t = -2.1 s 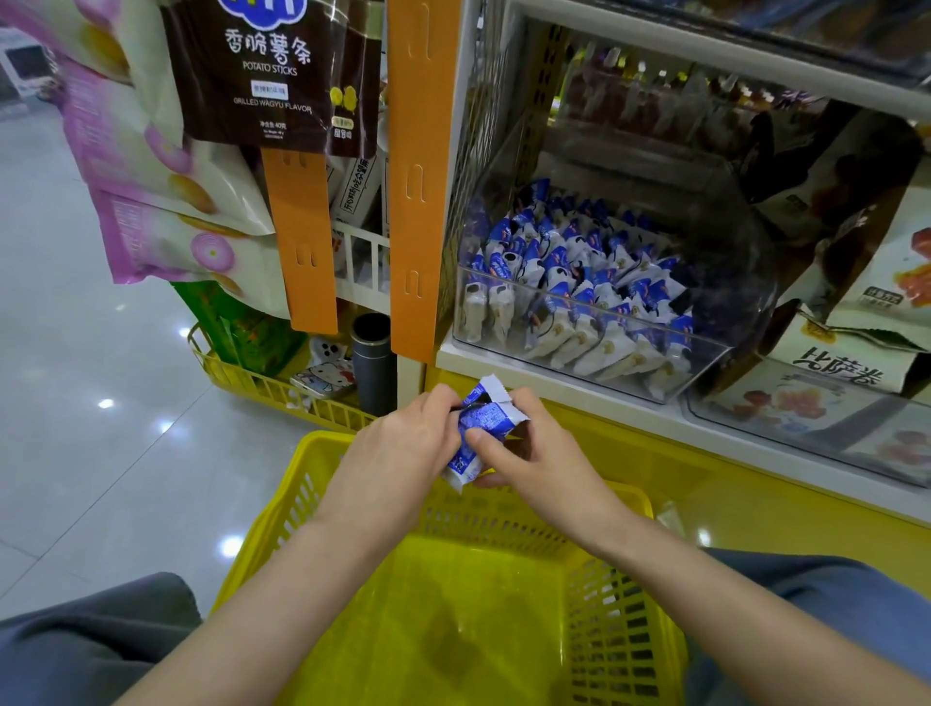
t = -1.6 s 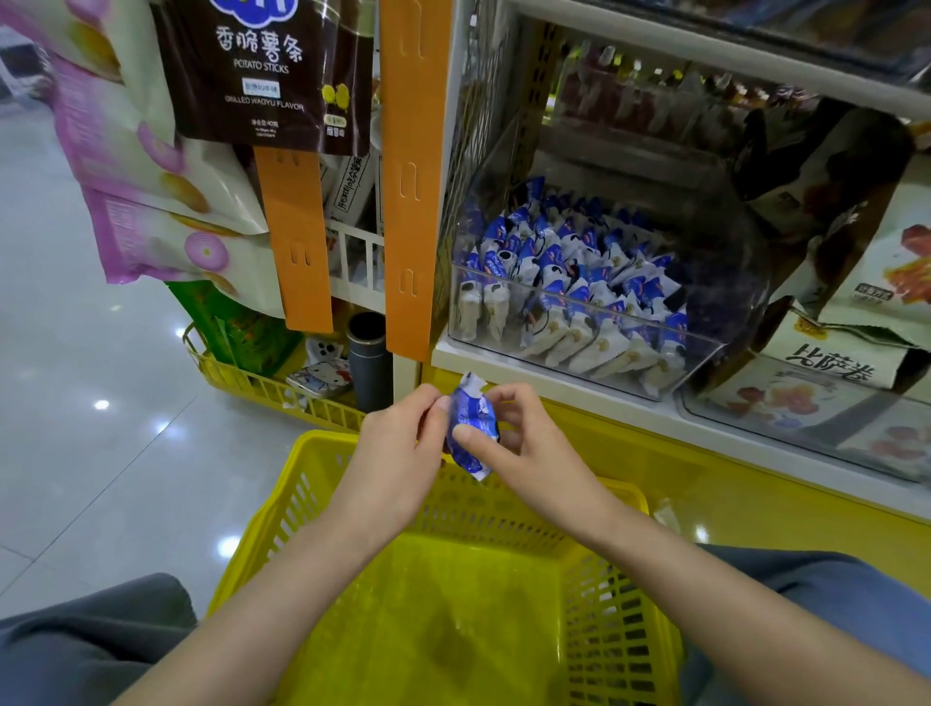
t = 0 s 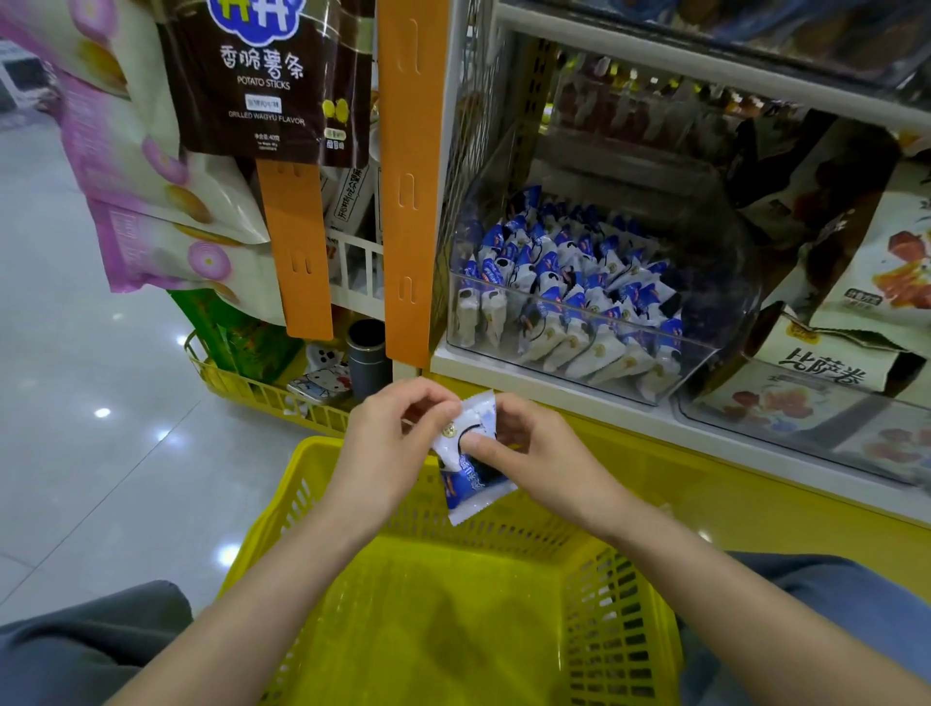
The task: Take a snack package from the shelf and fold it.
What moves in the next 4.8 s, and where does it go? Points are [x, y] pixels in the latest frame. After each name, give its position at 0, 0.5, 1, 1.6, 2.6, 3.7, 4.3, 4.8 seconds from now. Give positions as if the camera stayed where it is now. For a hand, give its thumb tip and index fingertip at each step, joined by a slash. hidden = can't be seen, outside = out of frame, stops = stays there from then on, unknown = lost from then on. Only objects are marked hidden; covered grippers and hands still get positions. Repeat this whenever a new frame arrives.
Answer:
blue and white cookie packet: [471, 457] [475, 432] [460, 370] [456, 361] [431, 337] [504, 381] [533, 314] [541, 270]
blue and white cookie packet: hidden hidden hidden hidden [526, 277] [439, 366] [429, 374] [417, 356]
left hand: [454, 399]/[464, 410] [468, 391]/[470, 387] [451, 363]/[456, 352] [442, 347]/[443, 336] [403, 326]/[433, 339] [477, 398]/[438, 337] [427, 352]/[421, 333] [408, 335]/[400, 316]
right hand: [457, 439]/[453, 413] [468, 409]/[480, 394] [569, 234]/[560, 227] [548, 268]/[546, 278] [554, 227]/[555, 234] [473, 377]/[478, 362] [522, 306]/[517, 322] [538, 277]/[555, 262]

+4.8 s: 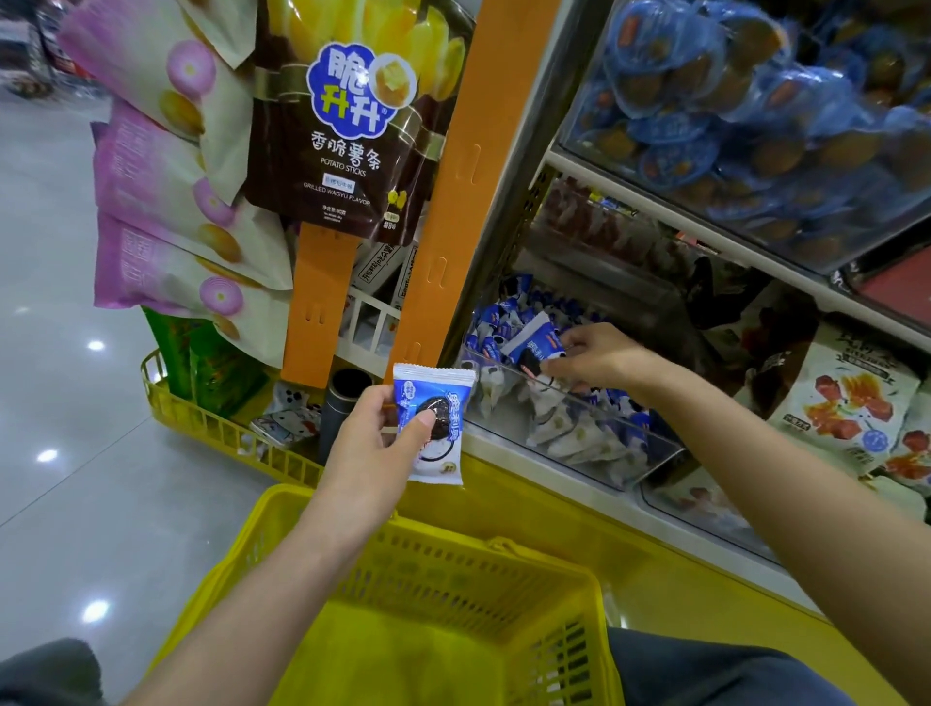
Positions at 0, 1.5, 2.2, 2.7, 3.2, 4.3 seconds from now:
blue and white cookie packet: [535, 354] [518, 380] [528, 390] [537, 398] stops
blue and white cookie packet: [431, 424] [436, 422] [446, 442] [457, 520] [480, 451] [476, 457]
left hand: [427, 403]/[419, 384] [431, 400]/[425, 384] [443, 420]/[441, 406] [462, 453]/[460, 479] [464, 474]/[453, 452] [437, 446]/[461, 478]
right hand: [536, 362]/[548, 349] [504, 350]/[521, 376] [499, 367]/[486, 369] [467, 474]/[474, 483] [514, 451]/[516, 453] [506, 454]/[502, 454]

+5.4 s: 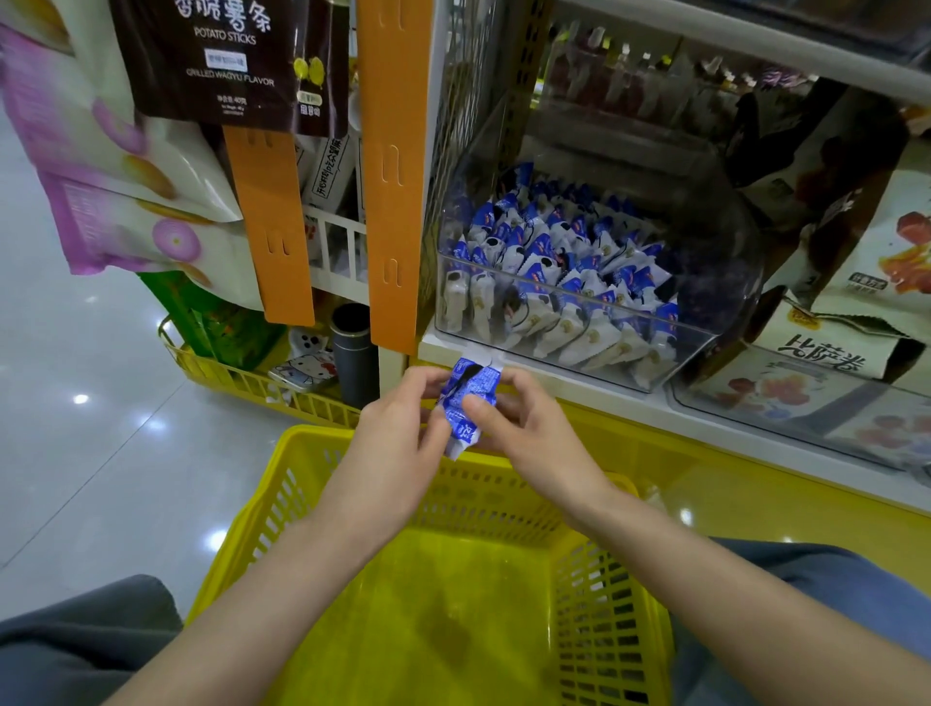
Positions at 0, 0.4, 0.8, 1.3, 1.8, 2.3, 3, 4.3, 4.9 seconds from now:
blue and white cookie packet: [467, 405] [460, 422] [470, 411] [472, 433] [474, 411] [452, 374] [434, 337] [553, 200] [509, 291]
blue and white cookie packet: hidden hidden hidden hidden hidden hidden [562, 201] [420, 346] [418, 343]
left hand: [447, 400]/[464, 373] [439, 394]/[449, 396] [458, 396]/[476, 382] [445, 390]/[472, 406] [488, 404]/[489, 387] [460, 364]/[462, 347] [424, 326]/[433, 328] [427, 348]/[416, 332] [425, 341]/[408, 324]
right hand: [460, 399]/[465, 373] [444, 424]/[453, 384] [449, 407]/[473, 369] [472, 391]/[463, 396] [495, 366]/[496, 383] [560, 246]/[553, 246] [567, 185]/[578, 184] [556, 170]/[568, 181] [485, 255]/[516, 270]

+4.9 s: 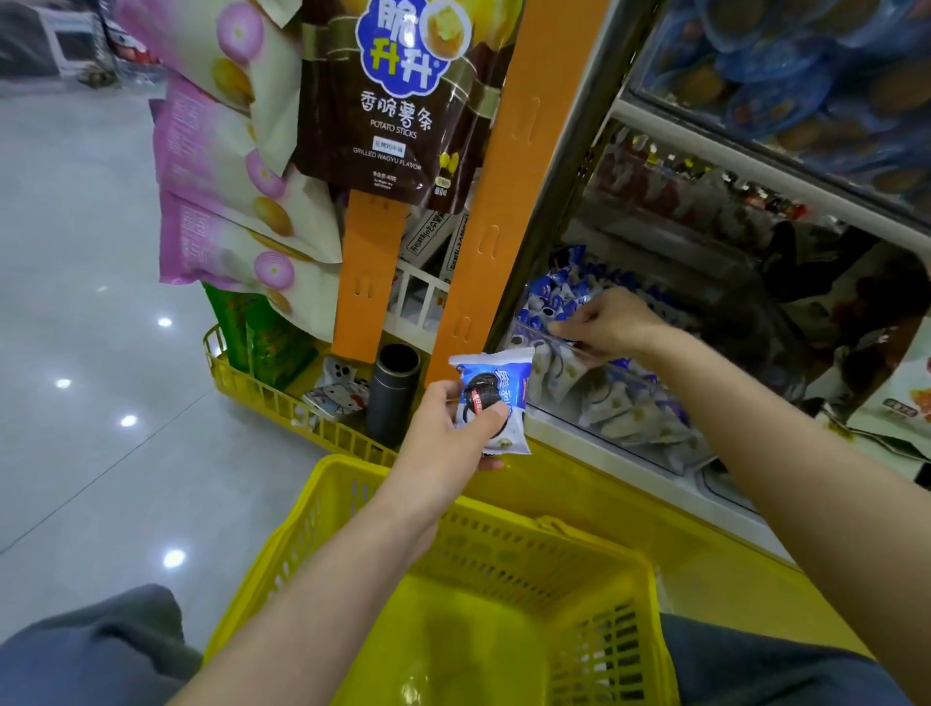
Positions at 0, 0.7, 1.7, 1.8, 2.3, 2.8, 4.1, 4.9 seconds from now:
blue and white cookie packet: [492, 400] [514, 455] [517, 513] [530, 480] [512, 470] [540, 527] [540, 452] [525, 482]
left hand: [501, 400]/[482, 380] [530, 451]/[506, 430] [517, 451]/[516, 473] [532, 452]/[523, 462] [482, 423]/[491, 448] [533, 466]/[536, 482] [547, 480]/[546, 438] [512, 456]/[499, 454]
right hand: [547, 325]/[572, 343] [538, 411]/[529, 398] [528, 460]/[524, 468] [552, 438]/[545, 455] [516, 514]/[517, 464] [539, 456]/[529, 475] [542, 455]/[525, 439] [513, 477]/[524, 471]

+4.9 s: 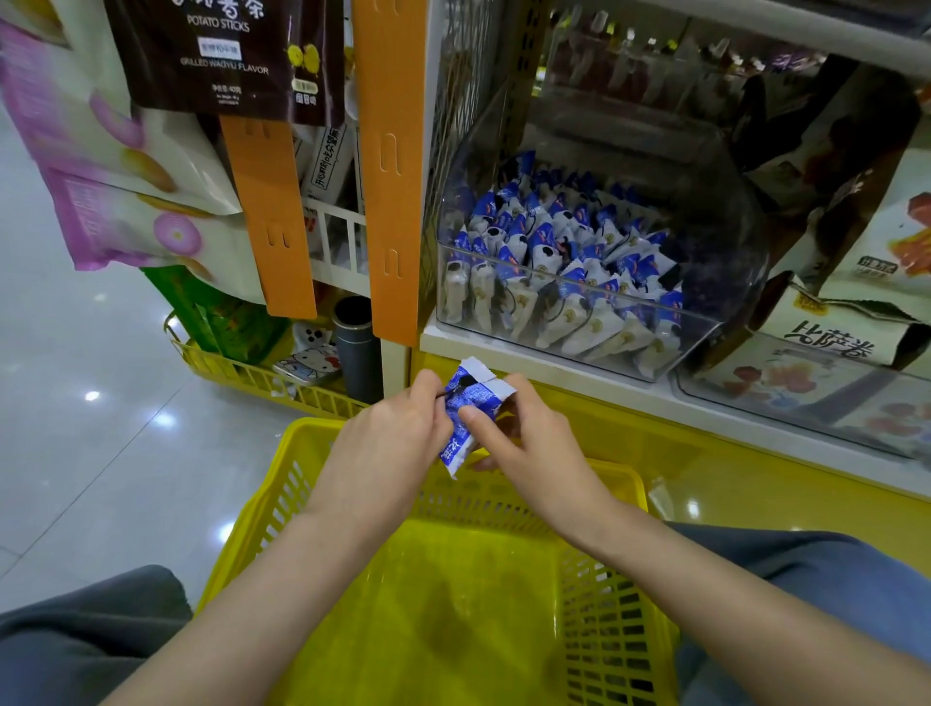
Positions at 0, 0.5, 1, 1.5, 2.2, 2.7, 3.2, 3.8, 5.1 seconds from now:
blue and white cookie packet: [470, 413] [463, 421] [479, 408] [462, 427] [454, 360] [453, 339] [442, 311] [431, 315] [543, 291]
blue and white cookie packet: hidden hidden hidden hidden hidden hidden [570, 211] [473, 313] [435, 353]
left hand: [448, 390]/[440, 389] [447, 381]/[448, 388] [477, 402]/[483, 362] [438, 370]/[445, 390] [450, 361]/[460, 355] [443, 334]/[447, 326] [420, 310]/[453, 311] [398, 306]/[441, 295] [440, 337]/[433, 321]
right hand: [456, 411]/[470, 403] [452, 416]/[468, 413] [465, 397]/[473, 379] [437, 426]/[447, 380] [531, 328]/[519, 309] [573, 262]/[571, 264] [608, 158]/[603, 166] [495, 274]/[482, 285] [515, 266]/[543, 275]

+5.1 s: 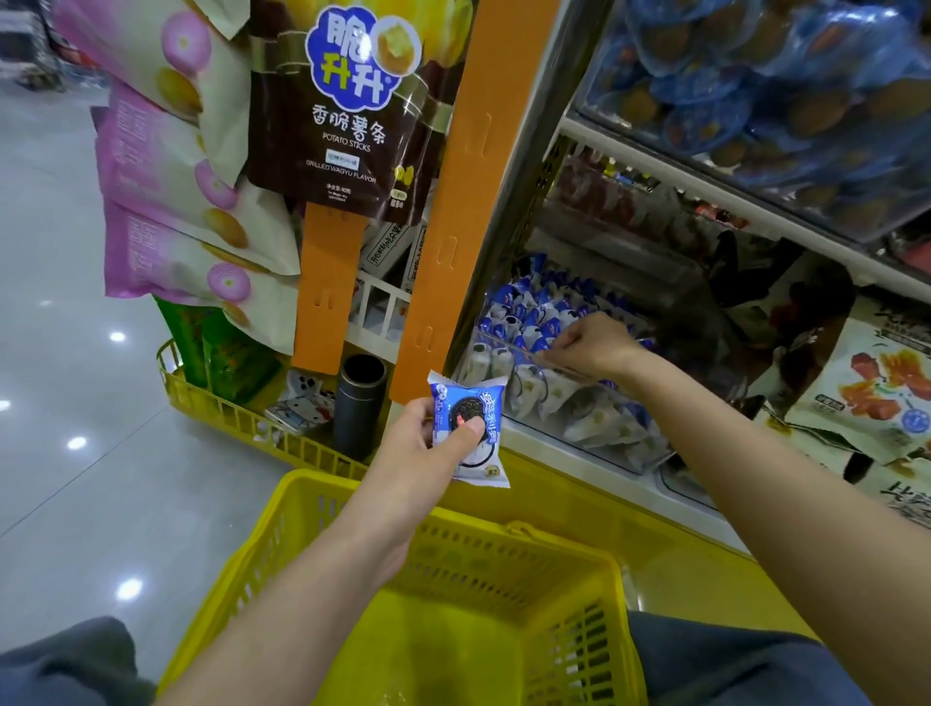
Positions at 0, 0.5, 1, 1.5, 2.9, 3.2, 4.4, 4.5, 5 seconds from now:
blue and white cookie packet: [550, 378] [558, 388] [570, 393] stops
blue and white cookie packet: [468, 429] [472, 440] [486, 479] [487, 507] [495, 520] [496, 531] [496, 456] [500, 459] [496, 470]
left hand: [479, 416]/[467, 399] [486, 424]/[470, 403] [498, 463]/[498, 444] [493, 456]/[491, 473] [492, 466]/[492, 490] [489, 473]/[495, 485] [483, 449]/[493, 429] [493, 459]/[482, 425] [471, 474]/[491, 450]
right hand: [531, 354]/[554, 365] [554, 336]/[572, 358] [500, 443]/[499, 426] [498, 448]/[498, 473] [496, 467]/[494, 478] [492, 476]/[490, 481] [510, 452]/[481, 456] [508, 452]/[488, 455] [484, 474]/[499, 444]

